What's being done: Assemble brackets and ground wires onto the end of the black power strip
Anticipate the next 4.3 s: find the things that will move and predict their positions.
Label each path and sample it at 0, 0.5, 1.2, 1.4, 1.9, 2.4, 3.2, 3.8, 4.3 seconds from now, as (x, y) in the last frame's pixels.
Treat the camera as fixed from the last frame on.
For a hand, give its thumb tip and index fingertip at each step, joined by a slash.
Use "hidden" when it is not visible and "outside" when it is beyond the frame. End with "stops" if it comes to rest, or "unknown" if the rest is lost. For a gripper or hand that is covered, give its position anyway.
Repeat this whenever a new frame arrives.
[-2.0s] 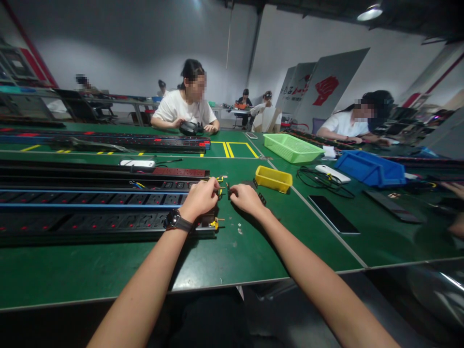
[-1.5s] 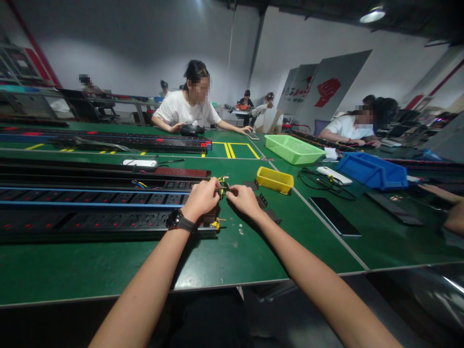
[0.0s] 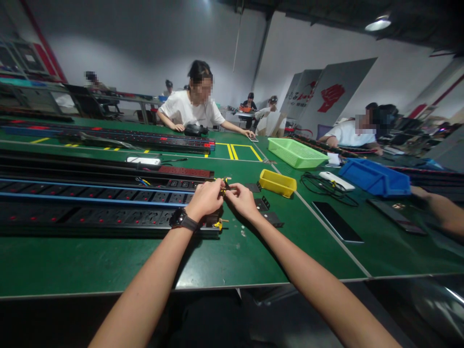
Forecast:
left hand: (220, 196)/(224, 189) (219, 197)/(226, 192) (212, 189)/(219, 186) (210, 185)/(214, 187) stops

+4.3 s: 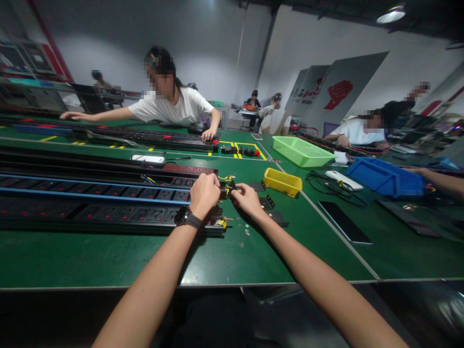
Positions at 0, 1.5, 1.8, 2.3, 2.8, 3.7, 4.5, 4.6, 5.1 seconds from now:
left hand: (211, 186)/(218, 188) (216, 185)/(220, 188) (220, 188)/(223, 183) (221, 192)/(226, 182) (223, 193)/(230, 183) (222, 193)/(229, 182) (222, 194)/(228, 183) (222, 193)/(228, 183) (215, 186)/(225, 174)

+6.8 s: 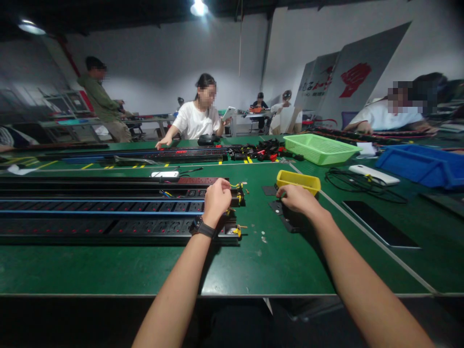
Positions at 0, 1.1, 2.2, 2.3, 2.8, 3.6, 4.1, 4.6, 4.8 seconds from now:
black metal bracket: (279, 205) (262, 209) (263, 205) (263, 205) (263, 203) (249, 202) (241, 211) (236, 213) (235, 214)
left hand: (224, 191)/(231, 187) (225, 191)/(231, 186) (224, 192)/(231, 189) (224, 192)/(231, 189) (224, 189)/(231, 185) (237, 219)/(228, 207) (246, 231)/(232, 207) (246, 237)/(233, 204) (246, 237)/(234, 205)
right hand: (285, 199)/(277, 197) (265, 206)/(262, 207) (272, 201)/(262, 204) (271, 202)/(263, 205) (251, 206)/(261, 207) (247, 202)/(246, 207) (243, 202)/(241, 211) (238, 200)/(236, 212) (235, 201)/(235, 213)

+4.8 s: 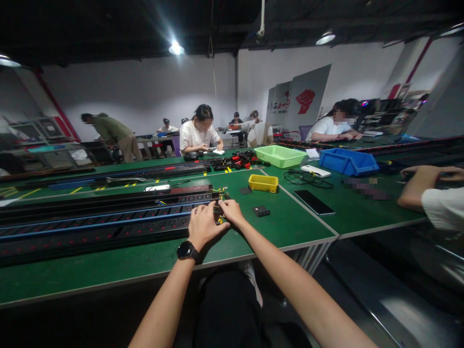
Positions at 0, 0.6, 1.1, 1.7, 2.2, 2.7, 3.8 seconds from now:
left hand: (227, 224)/(217, 203) (229, 226)/(219, 207) (229, 228)/(219, 207) (231, 224)/(218, 207) (228, 214)/(216, 206) (224, 212)/(217, 208) (221, 211)/(214, 203)

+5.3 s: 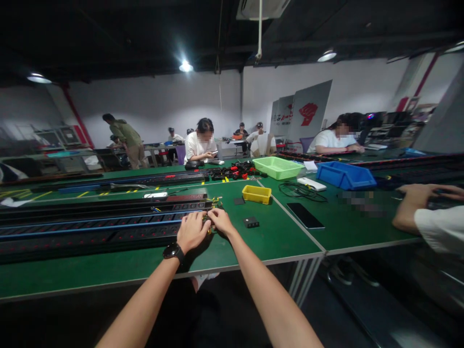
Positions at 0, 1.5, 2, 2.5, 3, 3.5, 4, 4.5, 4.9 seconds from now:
yellow-green ground wire: hidden hidden (212, 224) (205, 214) stops
left hand: (208, 222)/(207, 216) (213, 225)/(206, 220) (204, 215)/(204, 218) stops

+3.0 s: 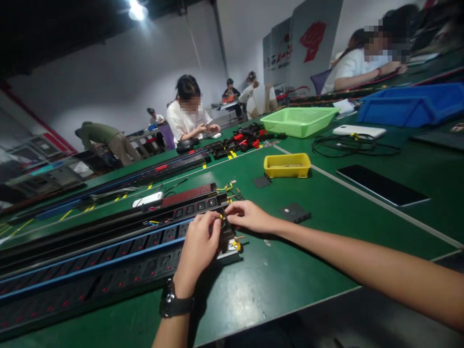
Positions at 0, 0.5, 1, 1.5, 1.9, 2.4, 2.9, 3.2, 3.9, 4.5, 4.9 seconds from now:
left hand: (219, 220)/(224, 220) (217, 217)/(219, 210) (217, 217)/(218, 210) (218, 218)/(219, 210) (220, 218)/(220, 211) (220, 220)/(220, 213) (220, 220)/(224, 219) (219, 221)/(225, 222) (221, 222)/(227, 224) (219, 221)/(226, 220) (221, 219)/(223, 215)

